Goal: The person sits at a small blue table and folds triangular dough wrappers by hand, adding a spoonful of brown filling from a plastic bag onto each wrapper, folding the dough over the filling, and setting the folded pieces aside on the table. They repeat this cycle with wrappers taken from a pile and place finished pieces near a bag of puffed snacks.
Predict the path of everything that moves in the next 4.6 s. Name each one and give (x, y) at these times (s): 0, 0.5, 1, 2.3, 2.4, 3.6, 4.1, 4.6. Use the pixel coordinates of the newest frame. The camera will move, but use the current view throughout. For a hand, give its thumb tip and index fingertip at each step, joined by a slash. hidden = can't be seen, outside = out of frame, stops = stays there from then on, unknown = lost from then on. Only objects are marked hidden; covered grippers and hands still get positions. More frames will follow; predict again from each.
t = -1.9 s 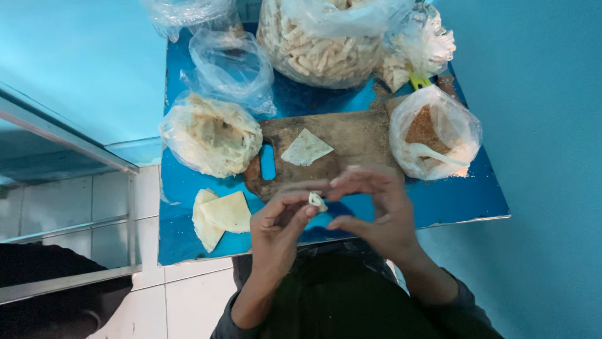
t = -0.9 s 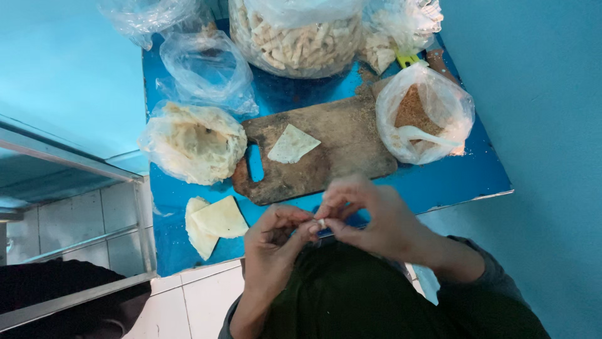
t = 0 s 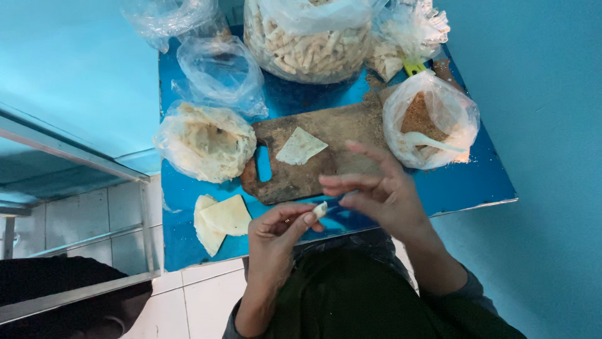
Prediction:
small rolled dough piece: (320, 210) (325, 226) (318, 216) hidden hidden hidden hidden hidden
triangular dough wrapper: (300, 148) (300, 148) (300, 148) (300, 148) (300, 148) (300, 148) (326, 148) (305, 176)
white plastic spoon: (431, 142) (431, 142) (431, 142) (431, 142) (431, 142) (427, 130) (443, 117) (329, 169)
left hand: (312, 218)/(313, 209) (316, 231)/(316, 223) (313, 222)/(312, 214) (280, 164)/(274, 156) (280, 165)/(275, 158) (275, 152)/(269, 139) (310, 142)/(302, 126) (290, 180)/(281, 172)
right hand: (344, 199)/(348, 147) (337, 217)/(327, 175) (325, 216)/(333, 189) outside outside (442, 125)/(438, 121) (467, 111)/(459, 111) (350, 162)/(348, 161)

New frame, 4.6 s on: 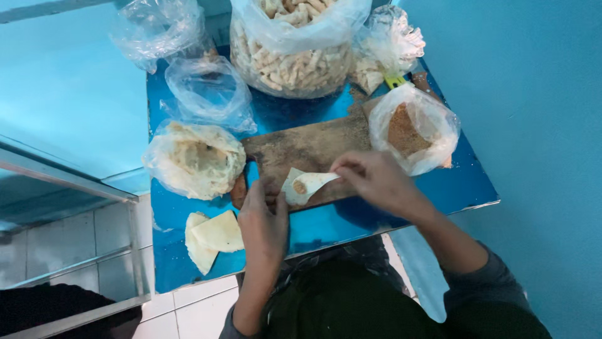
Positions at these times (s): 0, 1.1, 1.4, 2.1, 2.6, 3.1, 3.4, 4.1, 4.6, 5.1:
white plastic spoon: (320, 180) (313, 182) (332, 170) (423, 132) (313, 180) (329, 169) (419, 134) (416, 145) stops
left hand: (281, 193)/(272, 185) (278, 194)/(267, 177) (279, 194)/(268, 178) (274, 197)/(263, 183) (279, 195)/(268, 179) (279, 195)/(268, 177) (282, 193)/(272, 171) (299, 191)/(293, 177) (301, 193)/(298, 185) (292, 210)/(290, 196)
right hand: (340, 173)/(338, 171) (338, 195)/(326, 184) (378, 177)/(362, 168) (449, 129)/(446, 125) (344, 185)/(332, 174) (367, 179)/(353, 172) (440, 146)/(433, 135) (322, 185)/(328, 179) (320, 189)/(316, 180) (321, 203)/(312, 187)

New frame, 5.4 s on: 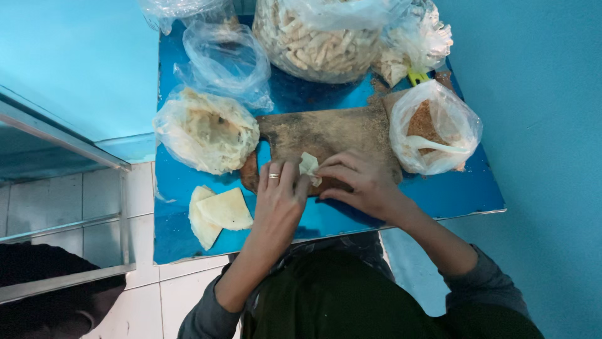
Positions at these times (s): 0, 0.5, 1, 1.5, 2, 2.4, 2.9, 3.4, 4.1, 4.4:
triangular dough wrapper: (309, 168) (305, 162) (306, 163) (303, 159) (304, 157) (303, 158) (305, 147) (305, 143) (309, 164) (308, 164)
left hand: (301, 192)/(302, 180) (302, 175)/(296, 168) (299, 180)/(301, 167) (300, 174)/(300, 166) (300, 172)/(301, 163) (294, 160)/(293, 146) (186, 217)/(151, 204) (256, 197)/(252, 184) (306, 178)/(301, 168) (303, 181)/(303, 167)
right hand: (325, 197)/(319, 175) (315, 176)/(317, 171) (316, 170)/(312, 165) (311, 169)/(311, 159) (313, 169)/(313, 160) (311, 164)/(311, 156) (304, 132)/(313, 124) (315, 154)/(313, 135) (320, 175)/(321, 171) (321, 177)/(321, 169)

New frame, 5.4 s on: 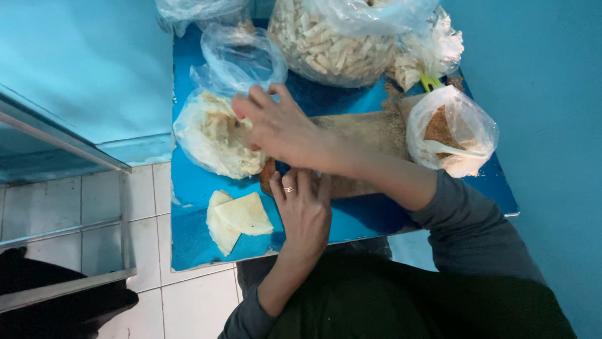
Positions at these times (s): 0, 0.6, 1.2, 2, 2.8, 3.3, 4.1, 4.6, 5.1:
triangular dough wrapper: hidden (325, 169) (323, 166) (318, 161) (331, 166) (331, 199) outside hidden hidden
stack of dough wrappers: (245, 215) (245, 215) (245, 215) (245, 215) (245, 215) (245, 215) (245, 215) (245, 215) (246, 232)
left hand: (321, 190)/(321, 169) (321, 190)/(322, 167) (314, 181)/(315, 171) (304, 160)/(305, 138) (311, 197)/(306, 177) (328, 204)/(317, 186) (231, 207)/(222, 206) (205, 214)/(194, 202) (221, 229)/(195, 205)
right hand: (256, 146)/(260, 143) (349, 170)/(329, 161) (335, 177)/(331, 171) (327, 156)/(324, 141) (342, 172)/(339, 140) (337, 207)/(332, 170) outside (335, 29)/(338, 18) (251, 226)/(230, 196)

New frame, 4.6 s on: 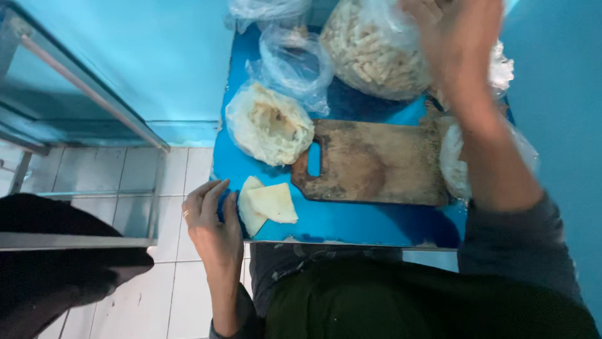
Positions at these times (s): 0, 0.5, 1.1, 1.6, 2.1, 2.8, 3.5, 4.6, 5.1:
stack of dough wrappers: (274, 202) (270, 216) (323, 191) (452, 209) (340, 195) (338, 194) (310, 201) (331, 204) (330, 205)
triangular dough wrapper: hidden hidden hidden hidden hidden hidden (417, 136) (353, 160) (348, 165)
left hand: (233, 195)/(226, 182) (245, 212)/(226, 185) (235, 200)/(227, 183) (242, 196)/(232, 184) (326, 198)/(337, 190) (338, 202)/(340, 190) (299, 203)/(307, 197) (318, 209)/(330, 205) (316, 210)/(328, 203)
right hand: (384, 42)/(389, 32) (273, 214)/(259, 182) (333, 190)/(330, 166) (459, 212)/(468, 196) (365, 191)/(379, 162) (352, 206)/(357, 181) (405, 153)/(414, 143) (362, 172)/(361, 144) (360, 184)/(351, 171)

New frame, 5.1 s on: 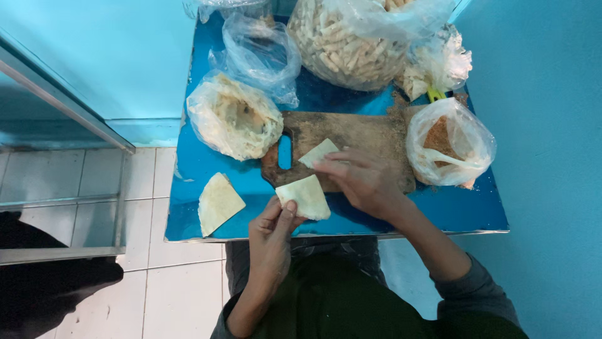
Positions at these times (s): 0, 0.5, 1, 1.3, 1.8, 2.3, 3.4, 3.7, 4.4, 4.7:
stack of dough wrappers: (305, 198) (306, 203) (256, 198) (239, 198) (244, 195) stops
triangular dough wrapper: hidden (315, 186) (363, 154) (321, 166) (328, 165) stops
left hand: (291, 203)/(303, 196) (296, 205)/(307, 201) (247, 206)/(237, 187) (233, 204)/(217, 177) (239, 209)/(237, 180) (308, 172)/(303, 168) (348, 191)/(330, 165) (351, 194)/(328, 166) (350, 200)/(332, 174) (351, 200)/(332, 173)
right hand: (333, 175)/(324, 161) (327, 192)/(332, 162) (365, 159)/(370, 147) (331, 177)/(331, 161) (347, 178)/(348, 164) (348, 177)/(349, 162) (265, 125)/(267, 125) (291, 119)/(283, 125) (336, 172)/(322, 148) (347, 146)/(334, 120)

